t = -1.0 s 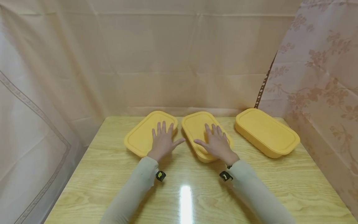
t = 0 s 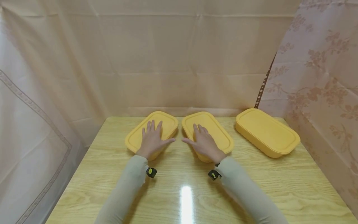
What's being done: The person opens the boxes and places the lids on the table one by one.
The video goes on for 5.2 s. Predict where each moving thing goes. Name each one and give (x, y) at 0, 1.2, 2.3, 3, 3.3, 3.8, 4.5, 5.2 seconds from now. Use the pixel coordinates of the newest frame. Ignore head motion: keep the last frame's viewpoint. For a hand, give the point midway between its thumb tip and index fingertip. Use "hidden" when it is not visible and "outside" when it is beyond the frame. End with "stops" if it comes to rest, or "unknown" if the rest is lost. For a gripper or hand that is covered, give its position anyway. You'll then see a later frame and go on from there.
left hand: (169, 130) (148, 125) (138, 129) (138, 131) stops
right hand: (189, 131) (169, 136) (164, 141) (163, 142) (163, 142) (162, 141) (161, 141) (164, 136)

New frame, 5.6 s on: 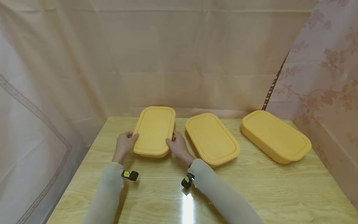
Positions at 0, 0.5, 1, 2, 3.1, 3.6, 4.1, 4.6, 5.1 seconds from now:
left hand: (138, 133) (138, 133) (139, 135) (136, 136) (136, 134) (135, 133) (146, 136) (154, 144) (155, 149)

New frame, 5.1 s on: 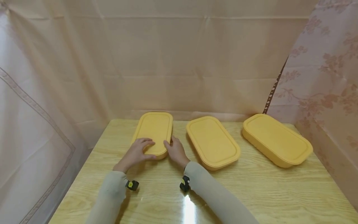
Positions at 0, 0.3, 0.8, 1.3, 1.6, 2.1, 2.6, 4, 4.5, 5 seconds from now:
right hand: (166, 139) (166, 140) (167, 138) (164, 143) (162, 146) (162, 147) (161, 149) (162, 148) stops

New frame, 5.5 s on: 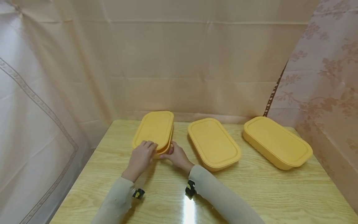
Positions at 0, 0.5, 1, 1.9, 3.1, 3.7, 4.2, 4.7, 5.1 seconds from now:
yellow plastic lid: (154, 130) (153, 128) (152, 126) (149, 121) (143, 119) (137, 120) (132, 120) (130, 121) (129, 124)
left hand: (157, 148) (156, 147) (153, 144) (144, 139) (136, 136) (129, 135) (123, 135) (119, 136) (119, 137)

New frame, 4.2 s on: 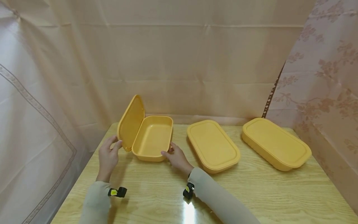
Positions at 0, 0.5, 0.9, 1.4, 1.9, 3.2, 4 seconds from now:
yellow plastic lid: (131, 123) (128, 124) (128, 127) (129, 130) (127, 131) (124, 132) (123, 134)
left hand: (122, 138) (118, 139) (117, 140) (118, 143) (117, 145) (110, 144) (108, 146)

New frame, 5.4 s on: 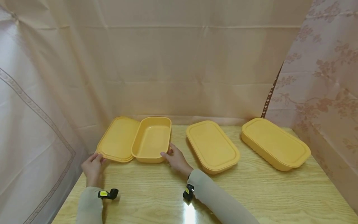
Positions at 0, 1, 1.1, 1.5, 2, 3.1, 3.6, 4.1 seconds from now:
left hand: (100, 154) (99, 160) (99, 160) (99, 161) (101, 162) (99, 167) (100, 157) (106, 153)

